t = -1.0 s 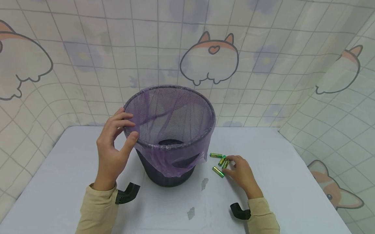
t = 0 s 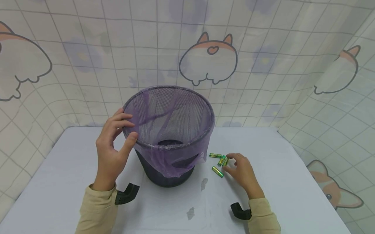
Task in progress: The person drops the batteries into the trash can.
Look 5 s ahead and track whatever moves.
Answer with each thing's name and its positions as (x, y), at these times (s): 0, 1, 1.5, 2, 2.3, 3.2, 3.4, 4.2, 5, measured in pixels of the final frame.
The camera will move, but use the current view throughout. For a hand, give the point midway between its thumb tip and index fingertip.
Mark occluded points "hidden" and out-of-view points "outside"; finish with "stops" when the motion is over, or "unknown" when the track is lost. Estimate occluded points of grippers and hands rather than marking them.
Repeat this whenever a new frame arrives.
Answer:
green and gold battery: (225, 162) (225, 158) (226, 156) (226, 153) (226, 151) (228, 149) (228, 148) (229, 146) (228, 140)
right hand: (223, 160) (222, 156) (223, 154) (224, 151) (224, 150) (225, 148) (226, 148) (228, 145) (227, 141)

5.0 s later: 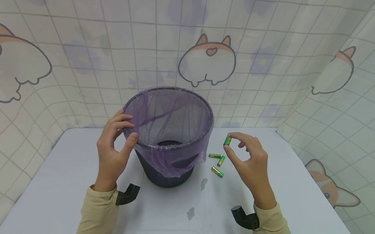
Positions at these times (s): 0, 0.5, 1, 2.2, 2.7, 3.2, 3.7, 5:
green and gold battery: (227, 140) (227, 136) (224, 131) (207, 125) (188, 135) (170, 144) stops
right hand: (226, 141) (227, 138) (222, 132) (206, 127) (207, 128) (217, 132) (222, 137) (226, 145)

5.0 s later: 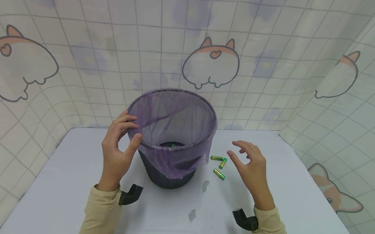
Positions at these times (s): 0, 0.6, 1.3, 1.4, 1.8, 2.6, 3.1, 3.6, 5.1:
right hand: (229, 147) (229, 148) (228, 148) (228, 149) (227, 150) (225, 154) (224, 155) (223, 157) (221, 161)

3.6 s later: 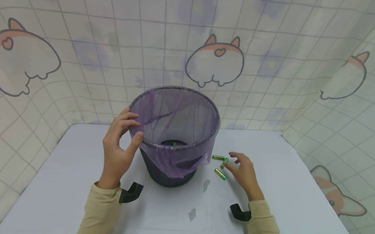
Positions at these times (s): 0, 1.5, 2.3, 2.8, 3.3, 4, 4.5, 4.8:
green and gold battery: (224, 163) (224, 162) (227, 158) (229, 152) (232, 148) (231, 146) stops
right hand: (225, 156) (222, 161) (224, 157) (227, 152) (229, 148) (229, 146) stops

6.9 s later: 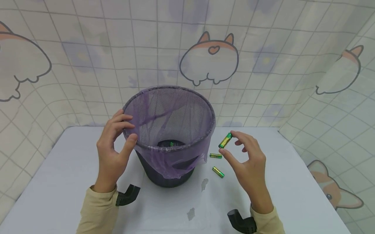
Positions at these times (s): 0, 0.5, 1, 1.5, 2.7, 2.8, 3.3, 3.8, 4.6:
green and gold battery: (226, 140) (224, 136) (219, 131) (213, 126) hidden hidden hidden hidden hidden
right hand: (224, 141) (223, 137) (218, 132) (211, 127) (212, 131) (214, 132) (223, 138) (228, 142) (234, 141)

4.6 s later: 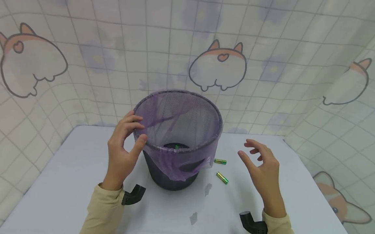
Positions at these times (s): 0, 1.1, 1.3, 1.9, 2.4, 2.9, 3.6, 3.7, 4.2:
right hand: (241, 146) (233, 151) (232, 154) (231, 159) (231, 163) (229, 166) (225, 171) (225, 171) (222, 175)

